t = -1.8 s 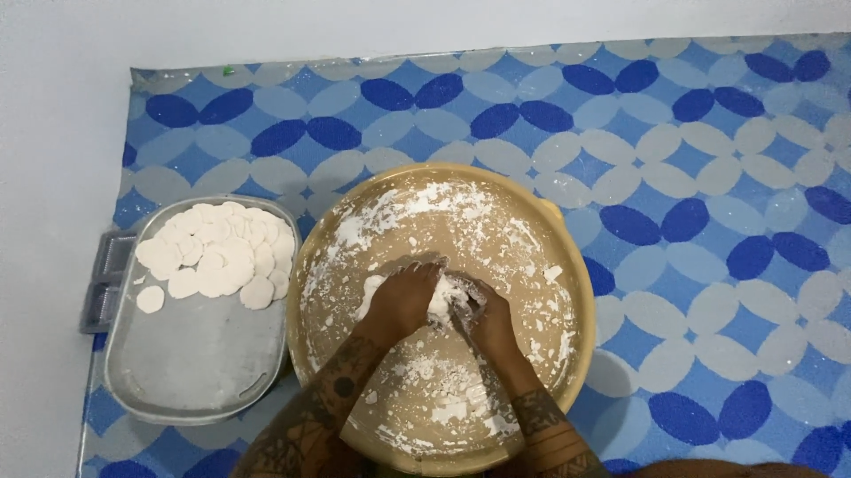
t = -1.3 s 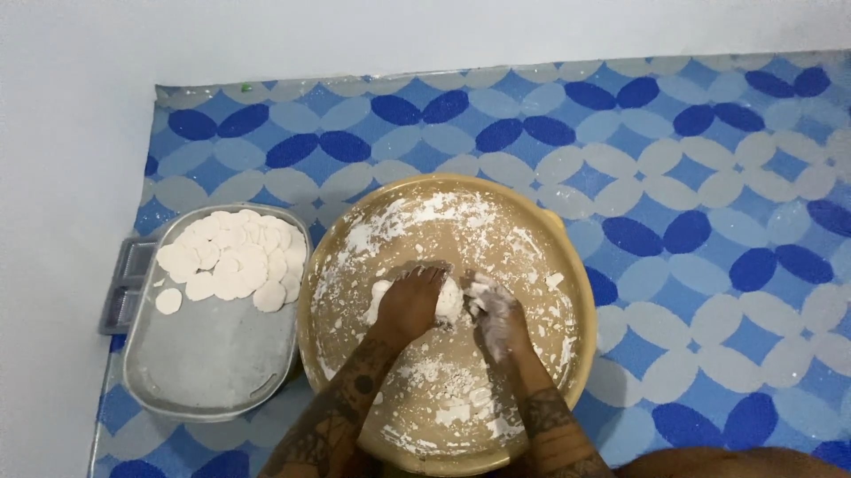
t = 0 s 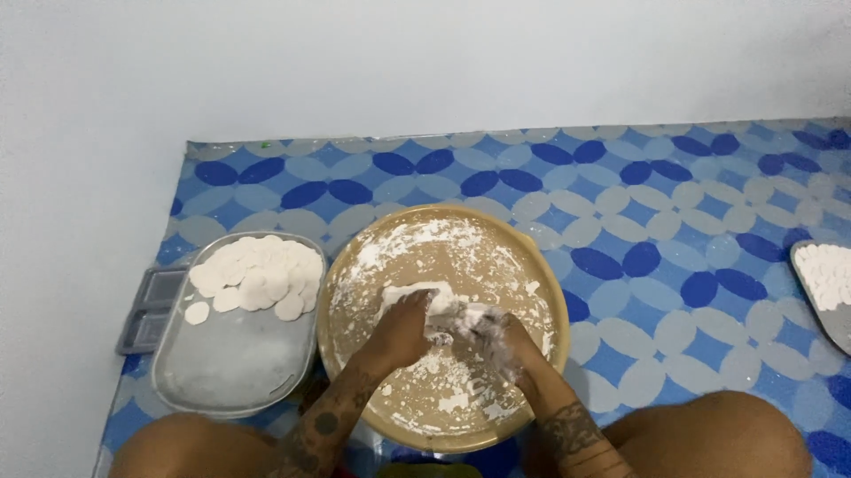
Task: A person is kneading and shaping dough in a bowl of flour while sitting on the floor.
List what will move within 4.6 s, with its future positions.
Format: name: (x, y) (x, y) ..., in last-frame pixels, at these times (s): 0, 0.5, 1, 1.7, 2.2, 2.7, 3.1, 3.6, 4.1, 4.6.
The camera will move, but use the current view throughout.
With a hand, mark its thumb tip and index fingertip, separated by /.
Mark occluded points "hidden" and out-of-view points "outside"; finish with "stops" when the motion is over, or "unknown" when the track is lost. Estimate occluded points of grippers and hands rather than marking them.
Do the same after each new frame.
large white dough lump: (416, 301) (418, 274) stops
small white dough piece: (468, 321) (454, 316) (448, 306) (449, 315) (444, 316) (448, 304) (443, 308) (443, 314) (447, 310) (450, 319)
left hand: (429, 344)/(428, 296) (444, 324)/(455, 299) (429, 322)/(440, 284) (427, 326)/(441, 303) (427, 332)/(445, 297) (440, 320)/(440, 299) (451, 327)/(445, 290) (439, 329)/(442, 299) (429, 318)/(439, 302) (429, 338)/(442, 308)
right hand: (471, 326)/(466, 321) (456, 329)/(454, 321) (457, 326)/(468, 311) (457, 320)/(461, 322) (456, 317)/(448, 314) (457, 306)/(451, 313) (452, 310)/(446, 314) (453, 328)/(471, 310) (455, 326)/(451, 311) (455, 338)/(472, 316)

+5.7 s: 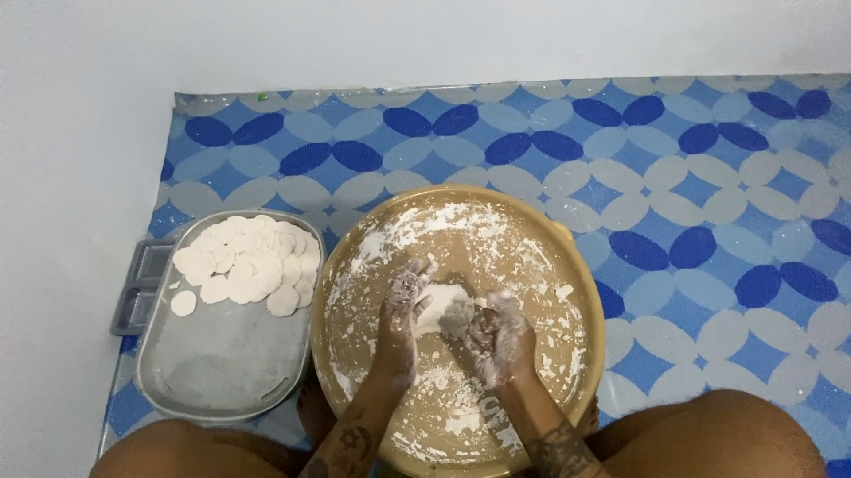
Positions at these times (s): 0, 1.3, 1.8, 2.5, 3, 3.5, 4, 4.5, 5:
small white dough piece: (484, 332) hidden (450, 336) (463, 331) (456, 328) (456, 329) (450, 313) (456, 332) (455, 330)
left hand: (397, 293)/(416, 268) (432, 304)/(437, 264) (437, 316)/(410, 277) (437, 350)/(460, 311) (433, 348)/(452, 306) (436, 349)/(451, 314) (430, 349)/(433, 311) (432, 362)/(448, 323) (431, 341)/(446, 313)
right hand: (510, 298)/(507, 326) (491, 307)/(465, 275) (475, 312)/(438, 302) (473, 335)/(472, 317) (466, 327)/(462, 317) (459, 337)/(456, 328) (452, 342)/(451, 321) (462, 335)/(455, 323) (468, 331)/(458, 329)

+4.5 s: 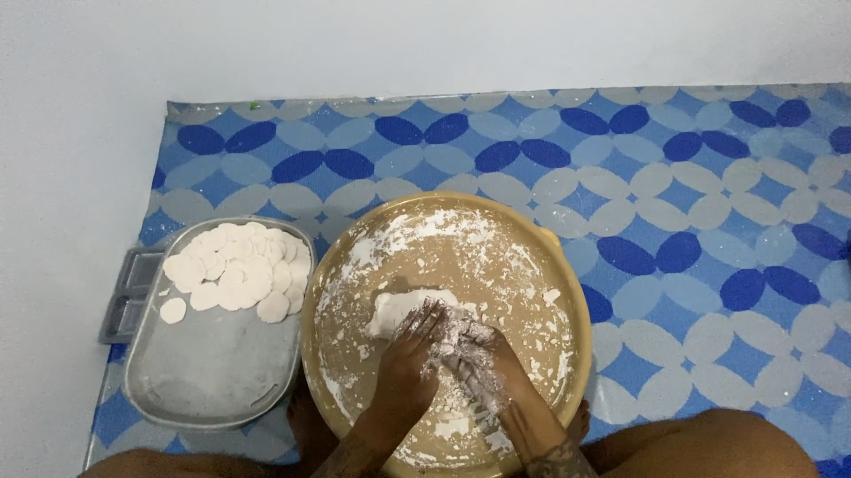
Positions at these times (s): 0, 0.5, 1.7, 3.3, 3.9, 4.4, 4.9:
small white dough piece: (448, 341) (447, 339) (467, 345) hidden hidden hidden (481, 374)
left hand: (424, 371)/(440, 332) (423, 350)/(438, 322) (420, 340)/(420, 304) (352, 268)/(321, 203) (315, 324)/(292, 292) (379, 310)/(361, 285) (476, 388)/(476, 345)
right hand: (454, 343)/(447, 332) (459, 340)/(450, 338) (462, 329)/(456, 324) (487, 363)/(458, 289) (476, 378)/(457, 297) (488, 341)/(492, 279) (557, 325)/(548, 282)

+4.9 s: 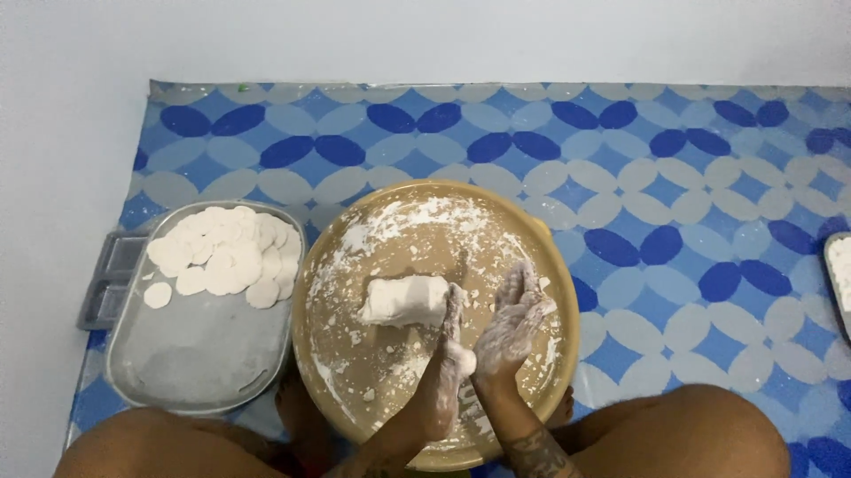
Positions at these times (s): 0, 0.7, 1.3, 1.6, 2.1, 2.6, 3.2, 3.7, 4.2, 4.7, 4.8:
small white dough piece: (465, 361) (430, 325) (434, 318) (431, 322) (422, 316) (429, 325) (433, 317) (427, 315) (421, 326) (425, 320) (426, 320)
left hand: (461, 375)/(461, 332) (434, 346)/(423, 295) (431, 349)/(425, 308) (403, 345)/(426, 312) (401, 343)/(405, 326) (401, 348)/(400, 323) (404, 342)/(414, 317) (399, 343)/(412, 304) (407, 332)/(416, 309) (393, 346)/(399, 325) (394, 348)/(405, 328)
right hand: (540, 313)/(532, 270) (445, 331)/(435, 322) (451, 329)/(448, 315) (431, 347)/(437, 320) (426, 343)/(431, 312) (429, 346)/(434, 315) (447, 334)/(457, 312) (430, 336)/(431, 315) (420, 349)/(432, 308) stops

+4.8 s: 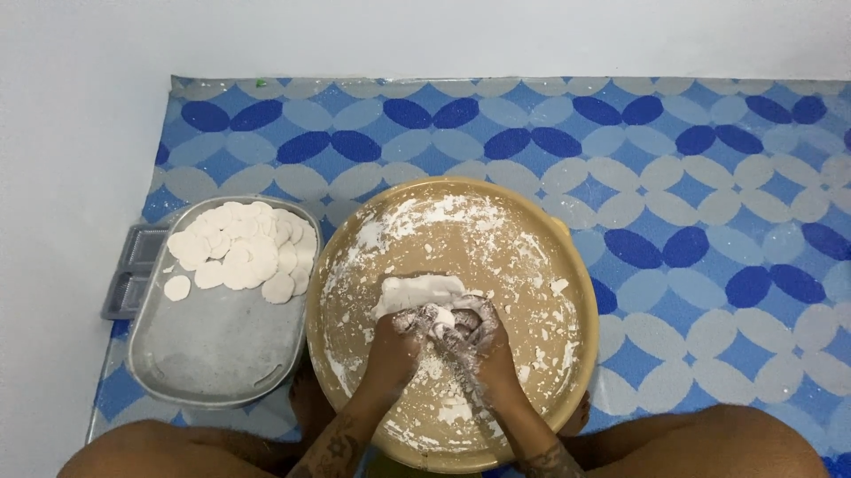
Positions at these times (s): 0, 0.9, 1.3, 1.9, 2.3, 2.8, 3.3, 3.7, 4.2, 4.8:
left hand: (410, 345)/(421, 325) (412, 341)/(425, 318) (423, 331)/(428, 311) (431, 334)/(430, 308) (424, 335)/(426, 313) (424, 325)/(441, 305) (423, 324)/(434, 312) (426, 328)/(439, 309) (424, 321)/(436, 306) (431, 330)/(438, 309)
right hand: (436, 343)/(450, 304) (435, 345)/(442, 312) (442, 341)/(449, 313) (442, 341)/(453, 306) (437, 344)/(455, 300) (432, 345)/(448, 305) (447, 334)/(464, 296) (451, 335)/(456, 306) (441, 341)/(454, 306) (454, 333)/(455, 305)

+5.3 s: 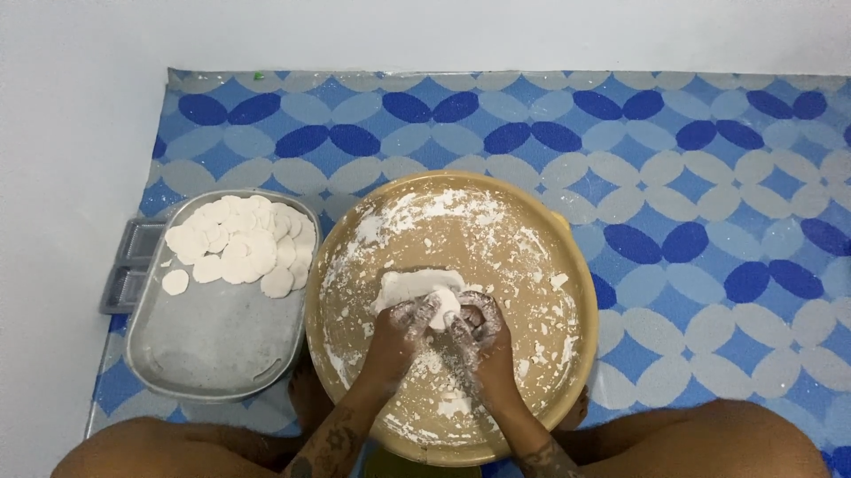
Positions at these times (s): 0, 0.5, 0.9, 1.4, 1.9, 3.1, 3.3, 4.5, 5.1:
left hand: (434, 315)/(442, 301) (430, 317)/(437, 298) (415, 327)/(414, 316) (428, 318)/(440, 300) (418, 333)/(433, 305) (409, 335)/(404, 320) (408, 334)/(413, 314) (410, 328)/(420, 307) (429, 314)/(447, 293)
right hand: (445, 336)/(467, 295) (446, 332)/(455, 303) (445, 324)/(462, 297) (445, 329)/(447, 303) (447, 329)/(448, 305) (435, 337)/(445, 300) (437, 337)/(447, 302) stops

